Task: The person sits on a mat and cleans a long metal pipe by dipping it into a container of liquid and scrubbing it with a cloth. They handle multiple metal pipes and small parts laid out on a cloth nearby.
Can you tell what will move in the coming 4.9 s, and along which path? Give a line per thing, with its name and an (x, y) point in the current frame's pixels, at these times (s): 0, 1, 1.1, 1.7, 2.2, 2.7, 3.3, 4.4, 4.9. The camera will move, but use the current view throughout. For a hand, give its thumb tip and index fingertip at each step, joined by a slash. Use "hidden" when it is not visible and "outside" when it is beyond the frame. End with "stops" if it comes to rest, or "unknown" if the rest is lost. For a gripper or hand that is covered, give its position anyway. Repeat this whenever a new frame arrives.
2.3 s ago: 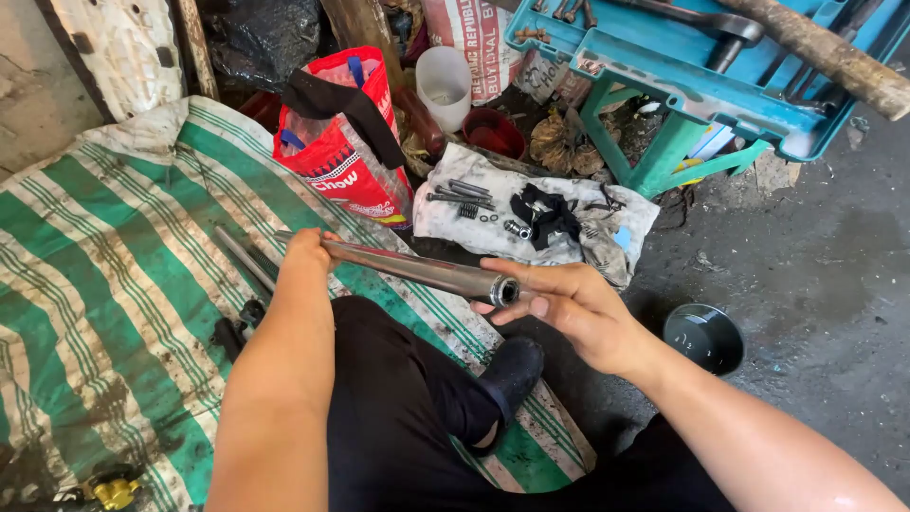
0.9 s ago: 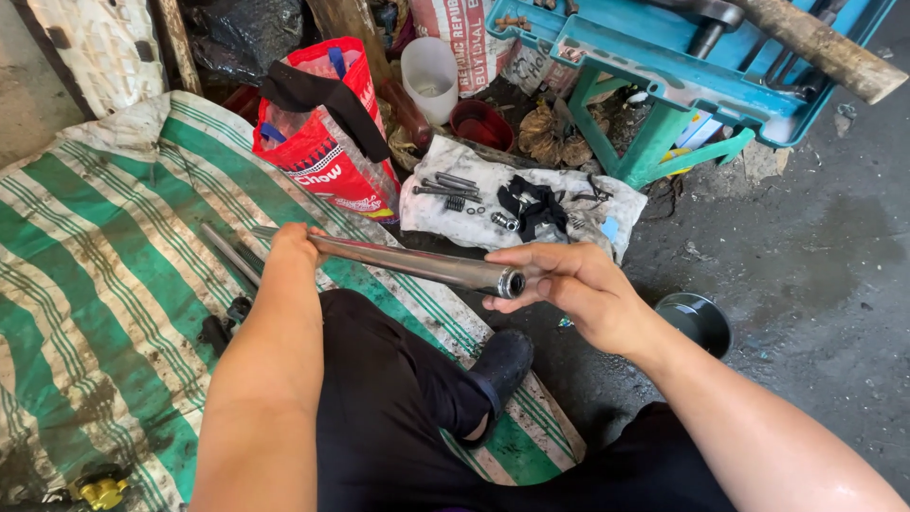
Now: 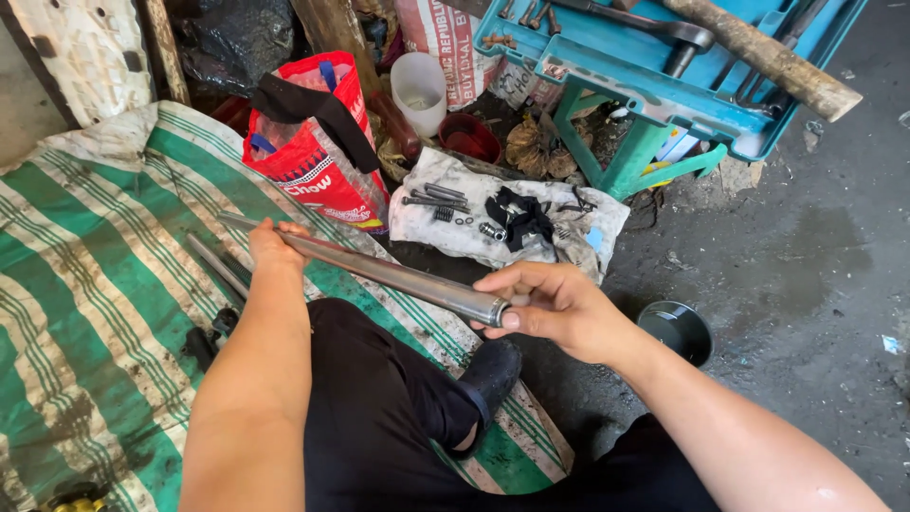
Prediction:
long chrome metal pipe: (363, 266) (365, 257) (367, 256) (380, 258) (328, 233) (310, 140) (414, 119) (517, 249) (572, 251)
left hand: (266, 224)/(279, 227) (263, 219)/(276, 220) (262, 218)/(276, 220) (294, 226)/(299, 230) (217, 208)/(240, 218) (180, 32)/(169, 13) (355, 63)/(369, 76) (365, 232)/(355, 240) (445, 222)/(442, 213)
right hand: (505, 319)/(477, 287) (543, 321)/(494, 280) (541, 319)/(495, 281) (515, 304)/(478, 264) (627, 227)/(631, 224) (610, 269)/(610, 258) (532, 287)/(558, 216) (597, 251)/(604, 244) (641, 252)/(642, 248)

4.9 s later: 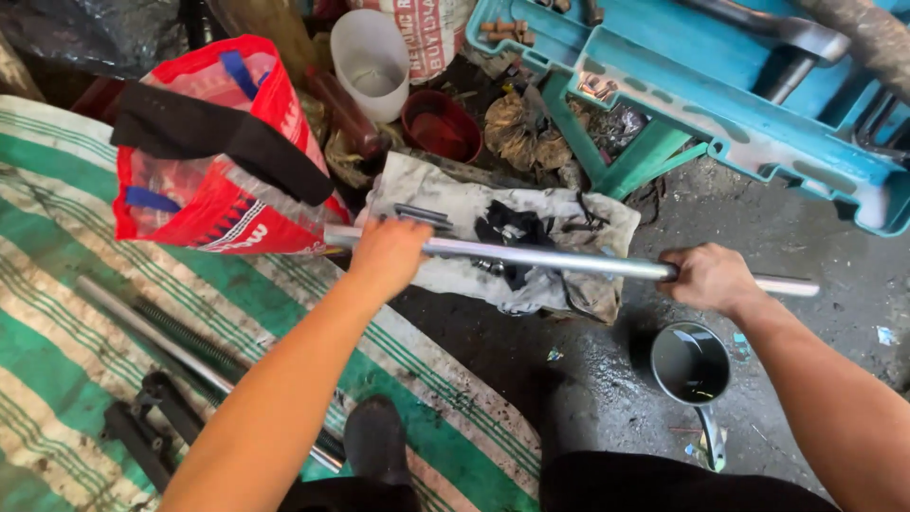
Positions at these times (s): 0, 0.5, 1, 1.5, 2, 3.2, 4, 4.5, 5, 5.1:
long chrome metal pipe: (569, 262) (512, 206) (493, 208) (458, 201) (495, 201) stops
long chrome metal pipe: (206, 370) (206, 370) (206, 370) (206, 370) (206, 370) (181, 418) (528, 325) (854, 380) (899, 392) (908, 394)
left hand: (425, 257)/(421, 245) (389, 169)/(397, 174) (384, 180)/(389, 171) (308, 370)/(310, 357) (260, 468)/(262, 461) (228, 424)/(242, 437) (410, 413)/(387, 398) (785, 426)/(756, 388) outside outside
right hand: (662, 286)/(661, 278) (599, 246)/(600, 232) (588, 242)/(583, 229) (601, 236)/(599, 211) (628, 332)/(610, 309) (677, 360)/(670, 343) outside outside/(861, 349) outside/(902, 302) outside/(897, 303)

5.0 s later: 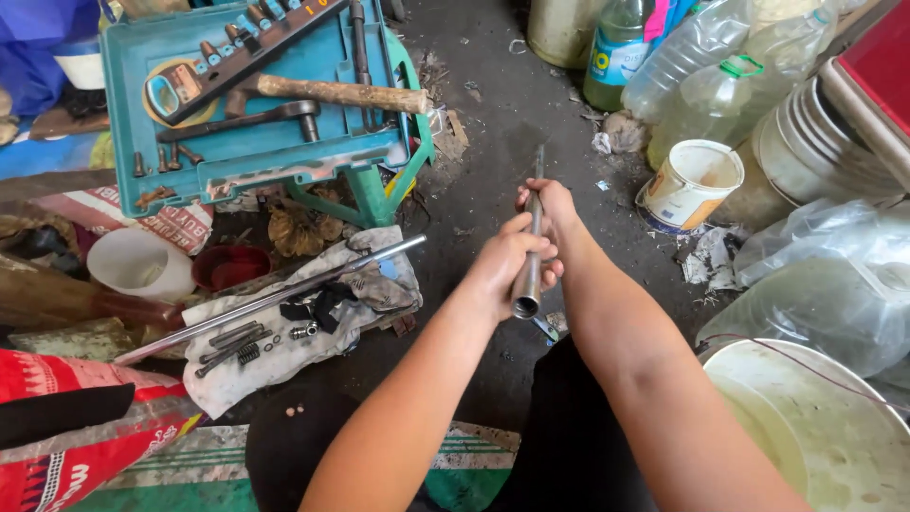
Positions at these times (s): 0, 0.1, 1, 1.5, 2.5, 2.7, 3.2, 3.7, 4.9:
long chrome metal pipe: (533, 235) (535, 233) (481, 234) (468, 251) (505, 234) (510, 236) (498, 245) (488, 241) (508, 241)
left hand: (549, 239)/(530, 219) (551, 235)/(531, 218) (484, 211)/(486, 208) (472, 229)/(473, 223) (516, 213)/(510, 205) (525, 217)/(520, 210) (523, 234)/(520, 226) (508, 246)/(509, 232) (524, 230)/(525, 230)
right hand: (527, 180)/(525, 186) (526, 183)/(522, 188) (470, 204)/(467, 210) (450, 211)/(451, 216) (472, 202)/(458, 205) (466, 207)/(462, 203) (476, 198)/(473, 201) (473, 195)/(465, 195) (469, 208)/(475, 210)

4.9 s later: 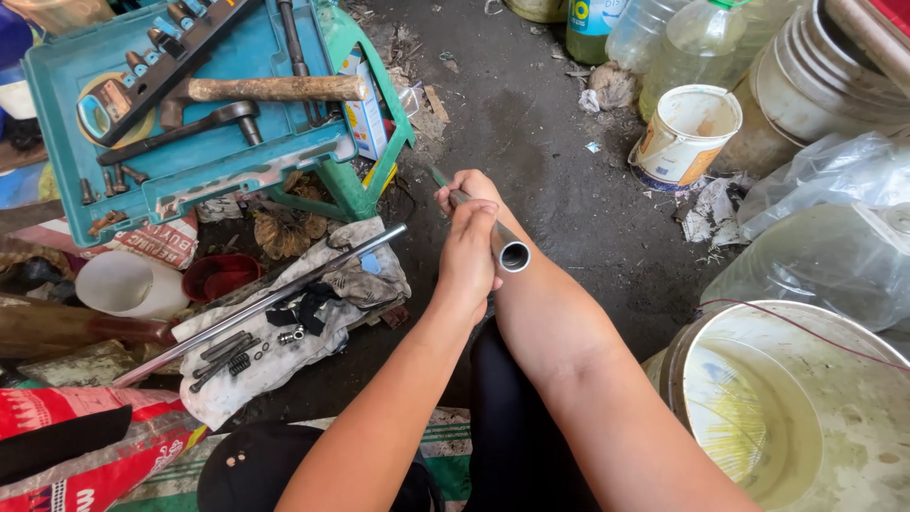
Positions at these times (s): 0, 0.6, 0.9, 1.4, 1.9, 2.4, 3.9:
long chrome metal pipe: (483, 220) (493, 214) (498, 226) (478, 222) (490, 162) (478, 149) (440, 254)
left hand: (490, 209)/(494, 209) (513, 208)/(516, 210) (513, 225)/(519, 223) (477, 285)/(486, 270) (448, 346)/(422, 338) (444, 342)/(434, 337) (418, 241)/(386, 260)
right hand: (446, 188)/(453, 189) (456, 177)/(461, 181) (462, 173)/(466, 174) (469, 162)/(466, 173) (459, 162)/(469, 172) (446, 179)/(459, 188) (440, 237)/(443, 237)

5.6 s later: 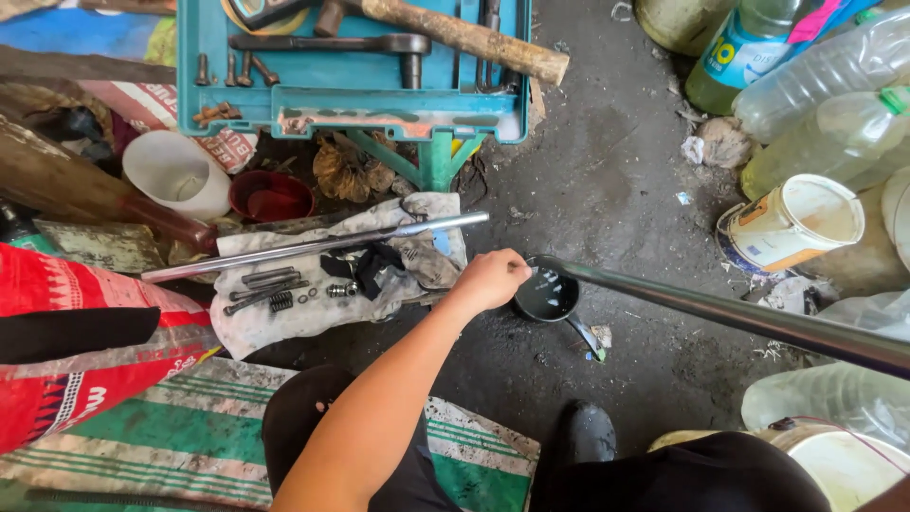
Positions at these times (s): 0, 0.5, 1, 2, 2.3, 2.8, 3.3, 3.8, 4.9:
long chrome metal pipe: hidden (730, 300) (682, 262) (661, 245) (671, 243) (676, 246) (672, 253) (696, 251) (677, 245)
stained beige rag with black markings: (429, 263) (429, 263) (429, 263) (389, 243) (380, 222) (328, 180) (255, 85) (375, 120) (385, 126)
left hand: (527, 270)/(524, 270) (502, 275)/(502, 275) (470, 299)/(486, 290) (369, 222)/(359, 211) (346, 206)/(332, 193) (262, 165)/(233, 152) outside (483, 125)/(492, 107) (516, 168)/(518, 135)

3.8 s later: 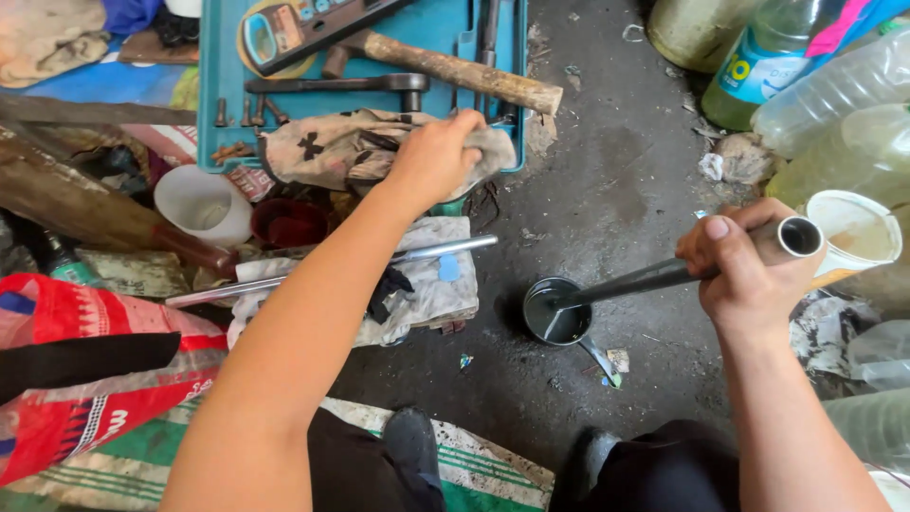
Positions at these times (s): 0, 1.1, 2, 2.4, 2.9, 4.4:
long chrome metal pipe: (675, 272) (654, 266) (654, 272) (653, 274) (634, 275) (625, 271)
stained beige rag with black markings: (370, 151) (381, 155) (378, 157) (385, 156) (388, 157) (443, 152)
left hand: (472, 151)/(481, 135) (506, 191)/(509, 159) (530, 181)/(505, 156) (523, 191)/(508, 157) (531, 197)/(513, 154) (461, 190)/(424, 160)
right hand: (716, 217)/(729, 244) (673, 219)/(692, 239) (683, 224)/(697, 243) (681, 227)/(695, 246) (654, 228)/(672, 247) (651, 222)/(664, 237)

